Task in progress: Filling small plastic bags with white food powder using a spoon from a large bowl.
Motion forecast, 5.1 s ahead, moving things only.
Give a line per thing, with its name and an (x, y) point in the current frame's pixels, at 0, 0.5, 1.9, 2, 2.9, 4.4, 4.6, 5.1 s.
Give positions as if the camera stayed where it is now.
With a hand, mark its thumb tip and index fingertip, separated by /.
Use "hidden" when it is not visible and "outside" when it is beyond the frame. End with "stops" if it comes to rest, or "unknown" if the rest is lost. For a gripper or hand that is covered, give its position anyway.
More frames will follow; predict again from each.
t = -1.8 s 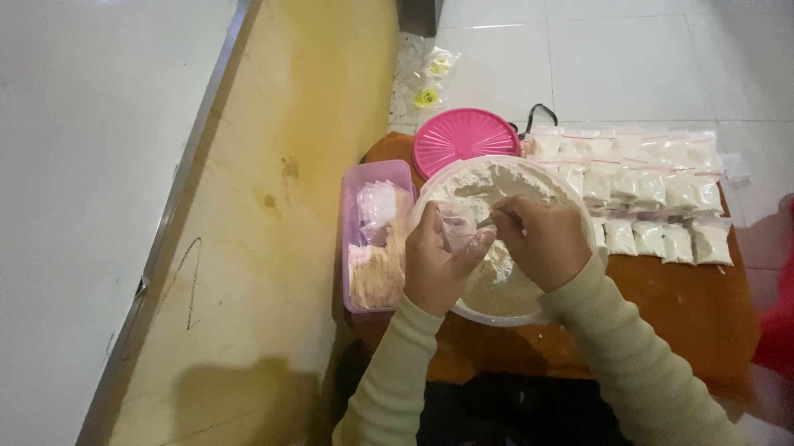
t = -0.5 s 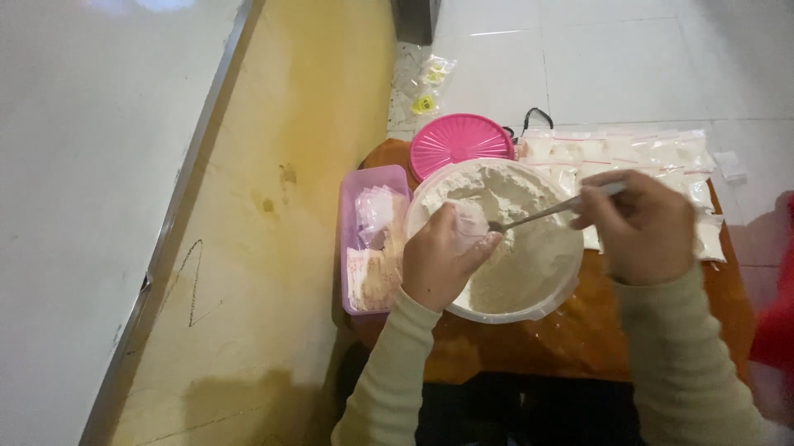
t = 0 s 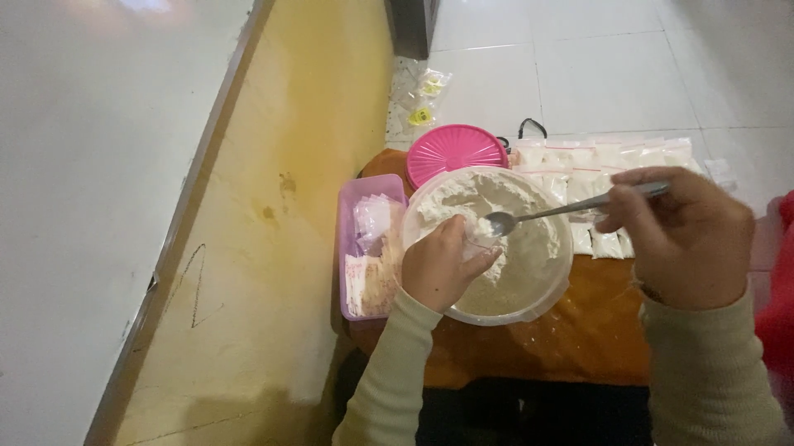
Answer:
long metal spoon: (576, 206) (576, 212) (492, 221) (504, 218) (554, 227) (479, 225) (486, 224) (584, 198)
small clear zip bag: (479, 237) (463, 229) (445, 222) (448, 223) (474, 238) (447, 225) (449, 224) (473, 234)
left hand: (494, 249)/(462, 249) (487, 235)/(461, 229) (475, 225)/(447, 226) (477, 227)/(447, 228) (494, 244)/(461, 242) (474, 229)/(447, 231) (477, 229)/(449, 233) (491, 245)/(456, 247)
right hand: (618, 192)/(625, 178) (626, 212)/(618, 235) (500, 207)/(502, 209) (523, 199)/(524, 200) (572, 228)/(584, 213) (484, 230)/(479, 228) (492, 220)/(489, 218) (629, 187)/(637, 177)

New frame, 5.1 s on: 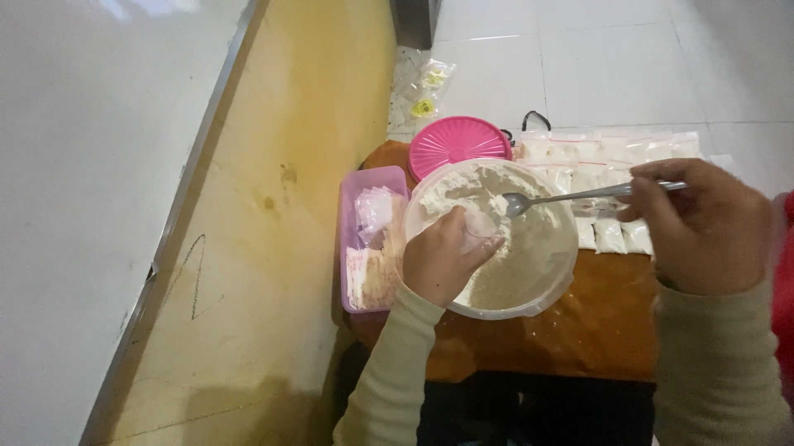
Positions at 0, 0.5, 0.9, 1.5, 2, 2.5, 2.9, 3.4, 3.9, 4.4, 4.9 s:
long metal spoon: (593, 193) (567, 226) (567, 221) (478, 219) (477, 223) (507, 223) (606, 193) (565, 233) (493, 225) (475, 230) (485, 231)
small clear zip bag: (479, 229) (479, 234) (471, 227) (447, 216) (441, 218) (449, 222) (477, 229) (474, 230) (441, 219) stops
left hand: (497, 240)/(461, 242) (497, 241)/(465, 240) (491, 229)/(467, 225) (473, 217)/(452, 214) (471, 216)/(450, 219) (471, 221)/(450, 223) (493, 238)/(463, 235) (496, 237)/(464, 231) (471, 215)/(454, 209) (474, 216)/(450, 210) (474, 214)/(448, 216)
right hand: (639, 183)/(648, 173) (591, 228)/(596, 216) (609, 231)/(616, 241) (488, 228)/(480, 222) (485, 232)/(483, 230) (534, 207)/(533, 204) (663, 187)/(668, 177) (586, 238)/(590, 234) (515, 218)/(506, 219) (485, 242)/(479, 237) (499, 223)/(495, 222)

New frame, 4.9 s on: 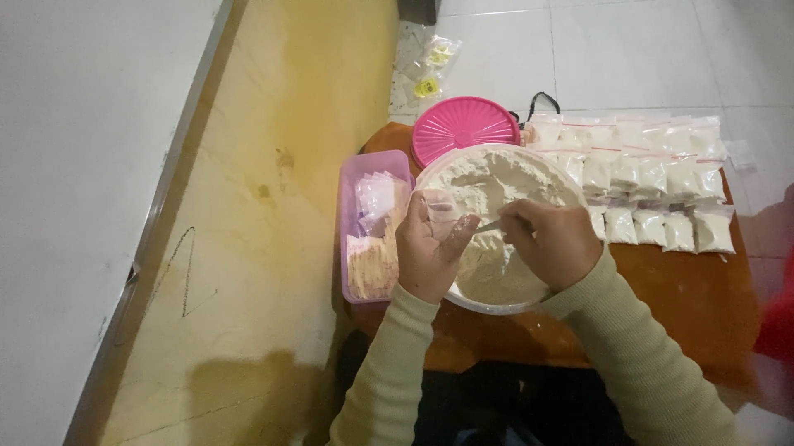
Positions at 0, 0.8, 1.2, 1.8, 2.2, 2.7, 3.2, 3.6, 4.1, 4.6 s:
long metal spoon: (493, 225) (627, 194) (569, 240) (569, 210) (487, 219) (486, 220) (519, 220) (613, 202) (586, 227) (608, 227)
small clear zip bag: (442, 216) (479, 223) (479, 228) (457, 207) (455, 211) (451, 209) (453, 216) (483, 226) (491, 228) (468, 213)
left hand: (484, 212)/(455, 213) (505, 232)/(469, 223) (508, 235)/(472, 221) (476, 209)/(462, 197) (493, 215)/(458, 204) (486, 216)/(454, 214) (486, 220)/(451, 217) (507, 236)/(469, 233) (511, 242)/(471, 240) (491, 219)/(465, 218)
right hand: (508, 217)/(504, 216) (693, 186)/(698, 175) (599, 253)/(602, 243) (586, 217)/(579, 198) (495, 232)/(482, 224) (497, 222)/(493, 224) (543, 212)/(539, 209) (668, 195)/(674, 187) (631, 230)/(629, 222) (643, 233)/(656, 233)

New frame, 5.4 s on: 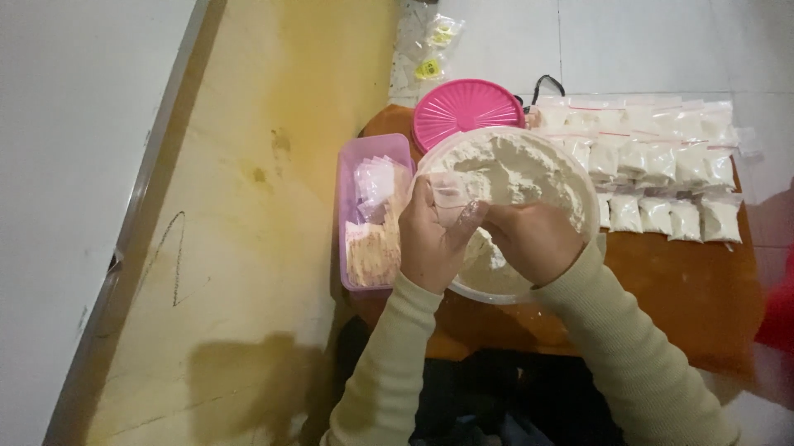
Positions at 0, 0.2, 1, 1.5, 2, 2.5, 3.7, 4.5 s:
long metal spoon: (484, 207) (484, 210) (552, 194) (627, 190) (582, 234) (519, 208) (545, 204) (583, 231)
small clear zip bag: (450, 199) (450, 198) (463, 203) (488, 212) (477, 210) (459, 203) (462, 207) (486, 219)
left hand: (486, 200)/(454, 201) (485, 198)/(456, 201) (493, 205)/(460, 207) (509, 223)/(470, 220) (505, 216)/(471, 207) (473, 198)/(463, 211) (492, 210)/(457, 215) (511, 232)/(475, 220)
right hand: (494, 226)/(480, 217) (498, 221)/(492, 219) (587, 185)/(590, 174) (704, 178)/(706, 174) (604, 244)/(612, 247) (538, 198)/(532, 197) (580, 196)/(583, 184) (615, 244)/(621, 232)

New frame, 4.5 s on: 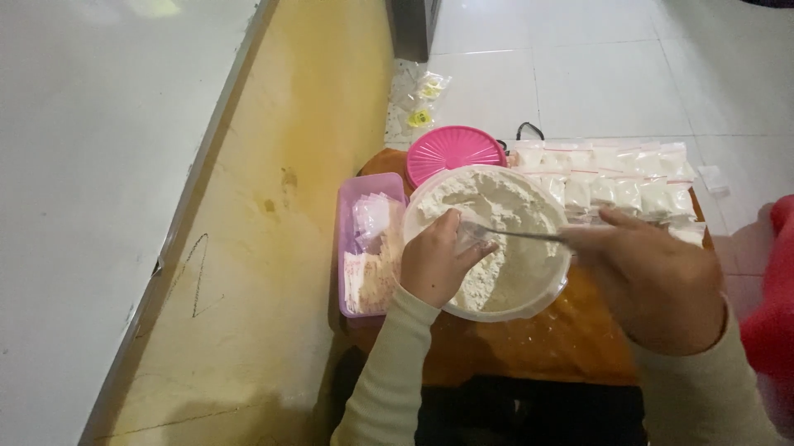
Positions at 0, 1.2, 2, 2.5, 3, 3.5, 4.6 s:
long metal spoon: (548, 237) (471, 224) (470, 237) (482, 229) (580, 196) (573, 211) (489, 222)
small clear zip bag: (470, 235) (437, 218) (439, 222) (443, 222) (464, 229) (477, 238) (445, 223)
left hand: (493, 246)/(461, 236) (459, 227)/(449, 213) (467, 227)/(448, 223) (471, 231)/(451, 224) (486, 240)/(457, 227) (496, 250)/(463, 237) (471, 231)/(449, 227)
right hand: (575, 247)/(578, 236) (484, 229)/(471, 220) (481, 241)/(476, 238) (495, 219)/(492, 217) (639, 189)/(637, 178) (627, 197)/(632, 182) (503, 213)/(494, 212)

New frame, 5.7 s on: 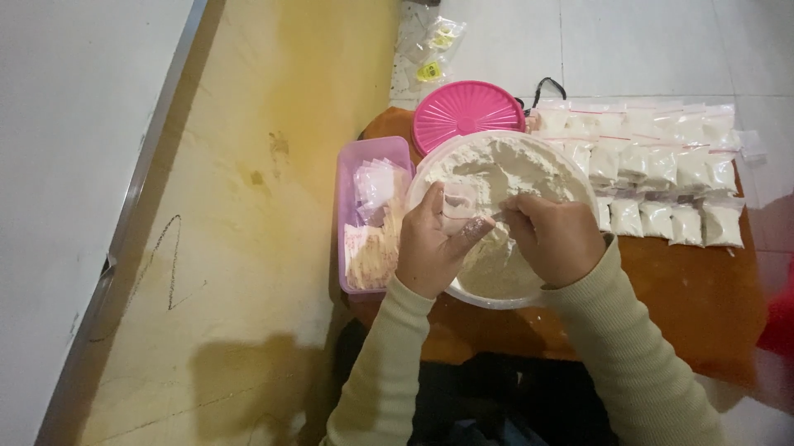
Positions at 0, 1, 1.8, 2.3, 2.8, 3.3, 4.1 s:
long metal spoon: (499, 216) (611, 188) (624, 184) (492, 206) hidden hidden hidden
small clear zip bag: (459, 207) (491, 217) (466, 198) (468, 208) stops
left hand: (492, 218)/(465, 209) (513, 232)/(472, 230) (483, 201)/(459, 182) (501, 218)/(460, 222) stops
right hand: (513, 211)/(508, 204) (686, 179)/(697, 166) (687, 189)/(697, 190) (503, 215)/(496, 214) (499, 219)/(491, 218) (496, 224)/(494, 228) (496, 227)/(492, 231)

